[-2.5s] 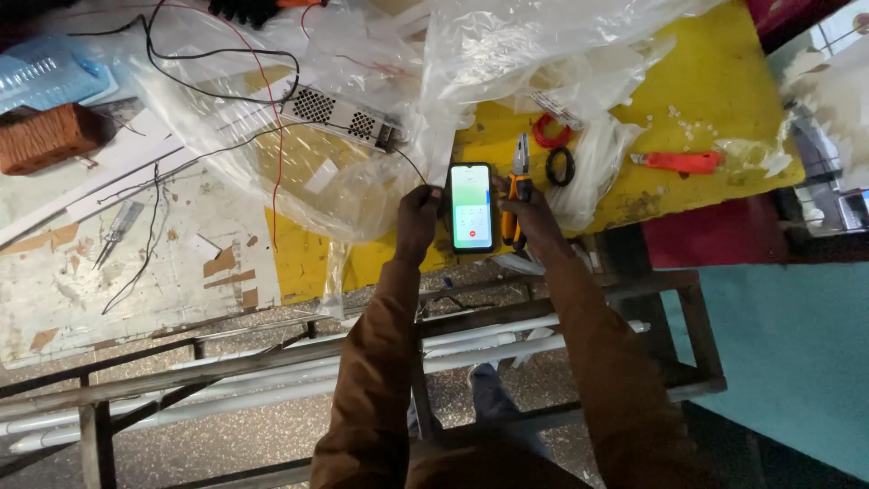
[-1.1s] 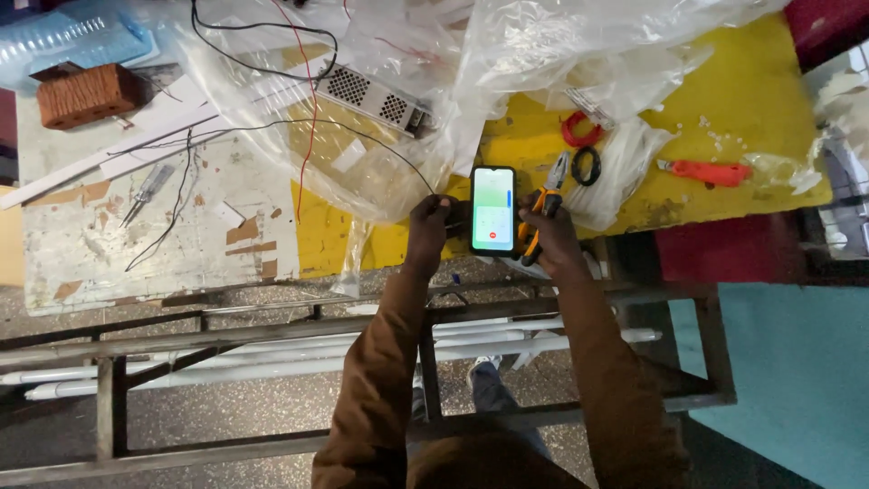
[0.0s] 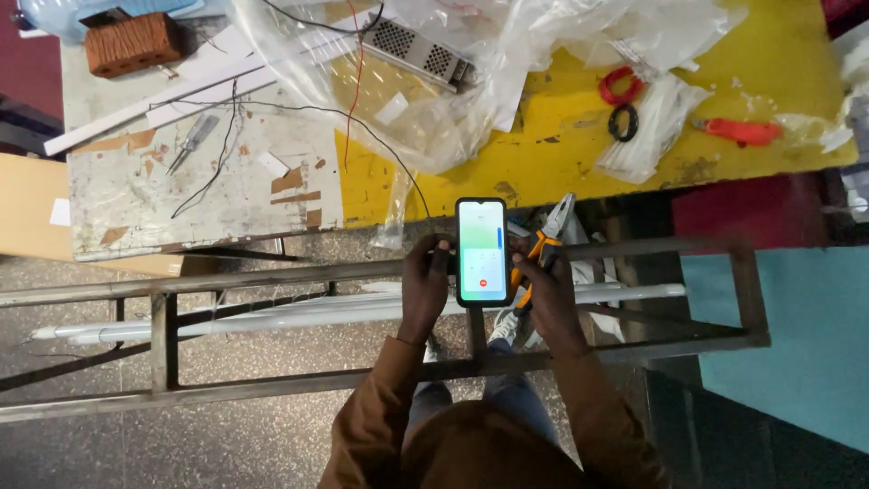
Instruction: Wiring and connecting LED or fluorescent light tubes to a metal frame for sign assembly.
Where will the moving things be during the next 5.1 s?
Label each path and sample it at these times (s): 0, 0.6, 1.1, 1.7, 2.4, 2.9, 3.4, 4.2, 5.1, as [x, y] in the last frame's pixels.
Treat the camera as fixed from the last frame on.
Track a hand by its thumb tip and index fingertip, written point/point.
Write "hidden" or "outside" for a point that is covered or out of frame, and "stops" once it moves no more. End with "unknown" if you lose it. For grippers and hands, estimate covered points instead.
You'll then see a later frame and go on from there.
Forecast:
orange and black pliers: [545, 246] [556, 275] [496, 295] [491, 293] [503, 288] [519, 286] [518, 284] [514, 287] [462, 315]
thin black wire: [323, 110] [336, 120] [304, 170] [261, 207] [276, 199] [303, 196] [306, 196] [331, 190] [249, 202]
left hand: [444, 239]/[458, 239] [422, 261]/[434, 257] [392, 264]/[407, 263] [397, 280]/[411, 278] [407, 284]/[422, 282] [417, 282]/[433, 282] [425, 282]/[441, 281] [459, 297]/[458, 296] [423, 288]/[413, 288]
right hand: [509, 249]/[514, 239] [528, 275]/[531, 266] [472, 309]/[467, 292] [468, 309]/[462, 292] [477, 297]/[475, 285] [487, 301]/[491, 283] [480, 300]/[489, 283] [481, 302]/[487, 284] [448, 334]/[444, 298]

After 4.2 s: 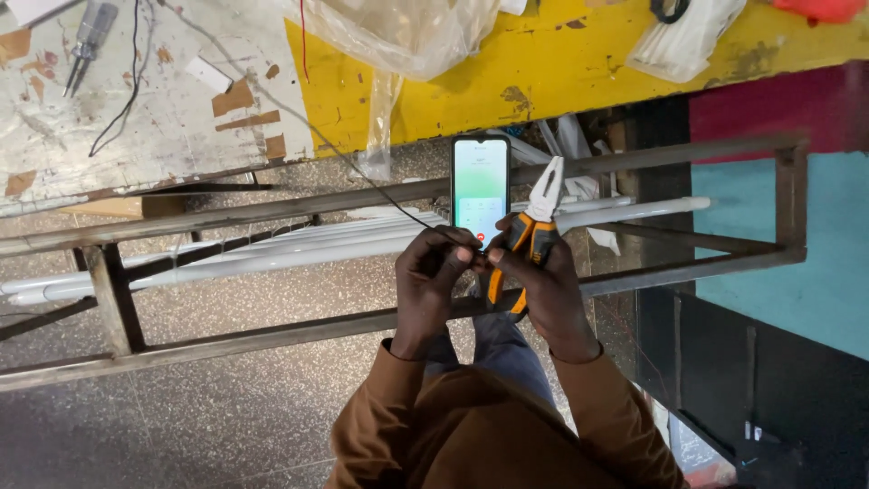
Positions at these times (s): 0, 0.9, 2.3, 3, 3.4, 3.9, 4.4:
orange and black pliers: [532, 230] [471, 267] [437, 271] [441, 272] [449, 261] [446, 277] [442, 257]
thin black wire: [292, 113] [172, 140] [136, 164] [145, 161] [148, 155] [160, 149] [171, 144]
left hand: [467, 247]/[466, 244] [425, 243]/[412, 243] [411, 250]/[396, 251] [416, 252]/[402, 253] [393, 252]/[404, 243] [361, 261]/[392, 244] [342, 242]/[375, 238]
right hand: [492, 249]/[498, 226] [455, 290]/[447, 247] [414, 296]/[428, 228] [408, 297]/[429, 226] [426, 291]/[446, 241] [419, 302]/[416, 260] [422, 282]/[424, 263]

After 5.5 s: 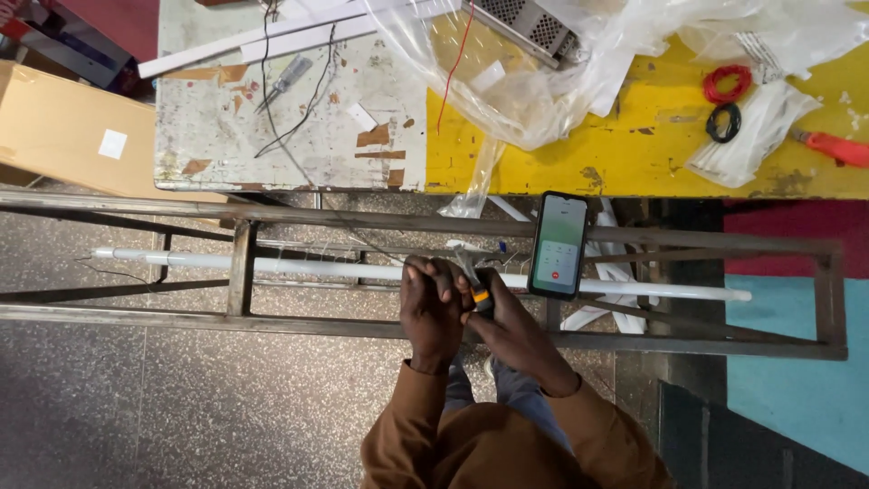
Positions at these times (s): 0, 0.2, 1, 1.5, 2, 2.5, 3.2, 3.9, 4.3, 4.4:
orange and black pliers: [479, 293] [476, 291] [545, 268] [532, 263] [508, 273] [501, 279] [497, 286] [491, 277] [477, 270] [477, 270]
thin black wire: [299, 166] [279, 188] [336, 132] [339, 140] [310, 173] [302, 181] [302, 183] [296, 168] [374, 143] [368, 142]
left hand: [402, 267]/[430, 270] [396, 270]/[426, 270] [424, 251]/[439, 252] [486, 273]/[500, 241] [436, 257]/[453, 253] [481, 264]/[475, 259] [478, 270]/[468, 271] [446, 256]/[446, 246] [411, 235]/[430, 234] [413, 233]/[432, 232]
right hand: [459, 313]/[461, 279] [460, 313]/[459, 285] [525, 270]/[514, 246] [504, 269]/[503, 252] [482, 296]/[491, 264] [477, 301]/[477, 254] [478, 304]/[477, 274] [480, 304]/[471, 275] [462, 292]/[454, 267] [463, 290]/[454, 265]

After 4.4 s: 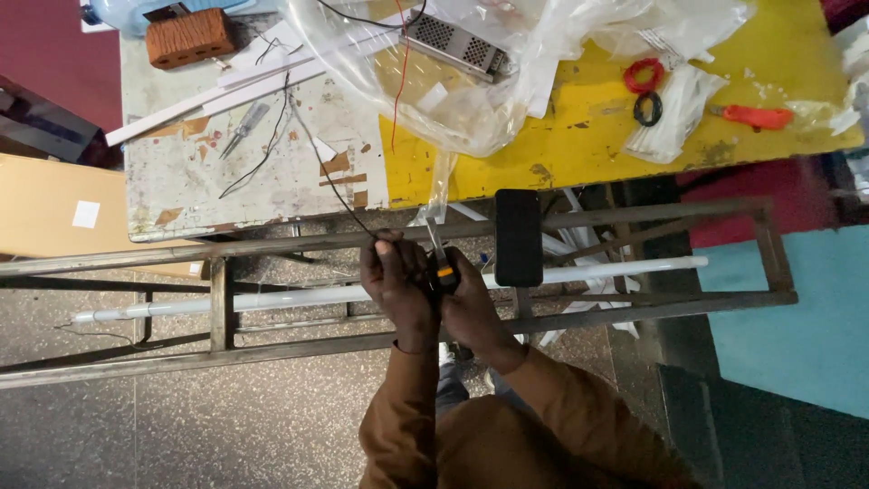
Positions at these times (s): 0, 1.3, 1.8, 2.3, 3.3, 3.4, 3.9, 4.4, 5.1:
orange and black pliers: [444, 270] [518, 250] [551, 219] [559, 221] [537, 272] [539, 272] [561, 259] [534, 262] [467, 273]
thin black wire: [323, 166] [333, 160] [363, 132] [364, 136] [354, 147] [355, 146] [361, 141] [363, 147] [248, 215]
left hand: [377, 242]/[396, 240] [425, 240]/[437, 234] [467, 217]/[481, 214] [465, 220]/[480, 220] [454, 240]/[467, 236] [454, 241]/[468, 237] [460, 243]/[474, 242] [449, 249]/[464, 240] [405, 274]/[347, 279]
right hand: [435, 292]/[421, 268] [493, 256]/[502, 236] [538, 227]/[547, 217] [545, 227]/[551, 217] [530, 278]/[530, 260] [532, 277]/[532, 258] [543, 260]/[540, 254] [508, 265]/[512, 256] [441, 271]/[446, 264]

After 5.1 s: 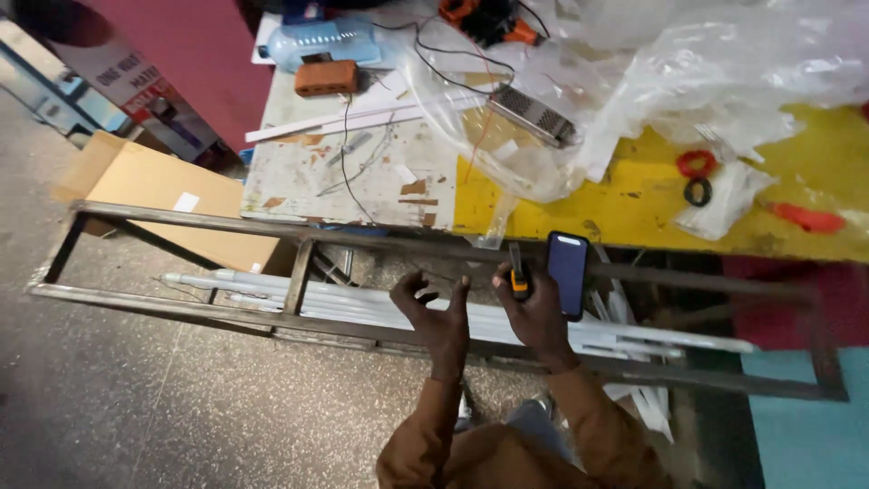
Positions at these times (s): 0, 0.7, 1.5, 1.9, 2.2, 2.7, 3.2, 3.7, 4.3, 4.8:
orange and black pliers: [519, 283] [514, 279] [566, 316] [555, 320] [501, 310] [312, 247] [222, 289] [375, 309] [419, 284] [412, 257]
thin black wire: [353, 198] [336, 216] [396, 244] [410, 253] [386, 237] [274, 179] [146, 257] [200, 319] [190, 267] [233, 221]
left hand: [464, 275]/[414, 270] [469, 295]/[473, 285] [523, 336]/[526, 331] [511, 339]/[517, 332] [414, 330]/[421, 314] [234, 300]/[244, 293] [274, 335]/[272, 309] [351, 345]/[362, 326] [370, 262]/[381, 253] [364, 235]/[379, 224]
right hand: [497, 276]/[502, 272] [483, 282]/[487, 278] [535, 320]/[544, 310] [523, 331]/[526, 314] [473, 308]/[467, 303] [286, 242]/[304, 200] [202, 312]/[187, 279] [351, 328]/[341, 321] [397, 284]/[400, 271] [395, 251]/[407, 237]

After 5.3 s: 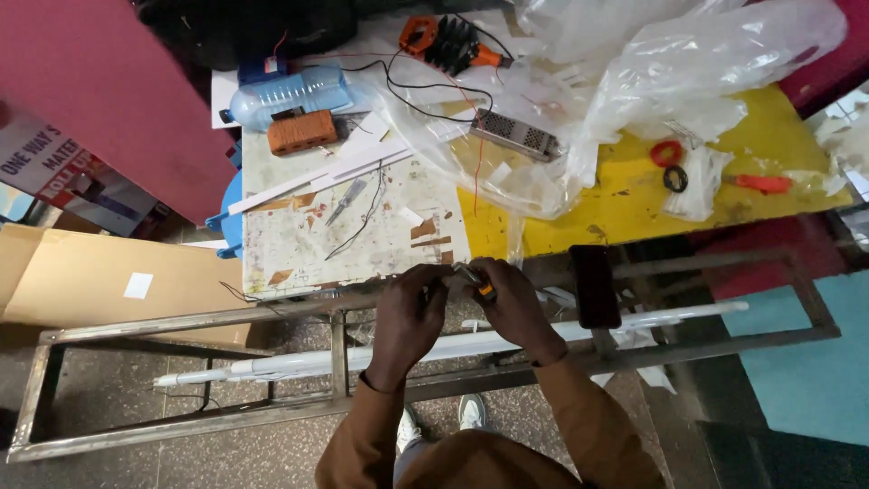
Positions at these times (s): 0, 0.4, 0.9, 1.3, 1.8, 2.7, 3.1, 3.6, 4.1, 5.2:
orange and black pliers: [482, 285] [502, 275] [498, 254] [501, 266] [484, 283] [465, 302] [440, 307] [403, 307] [397, 296] [390, 302]
thin black wire: [299, 307] [335, 293] [341, 298] [336, 316] [309, 332] hidden hidden hidden hidden hidden
left hand: [442, 284]/[456, 274] [471, 273]/[483, 260] [469, 257]/[481, 239] [453, 266]/[465, 259] [435, 280]/[450, 271] [405, 297]/[415, 303] [379, 309]/[385, 315] [330, 321]/[354, 322] [334, 316]/[348, 329] [338, 314]/[348, 328]
right hand: [465, 286]/[465, 263] [493, 272]/[492, 257] [488, 250]/[490, 232] [478, 268]/[476, 248] [465, 298]/[461, 265] [434, 315]/[431, 293] [417, 318]/[419, 310] [392, 300]/[382, 282] [375, 282]/[379, 271] [366, 287]/[381, 287]

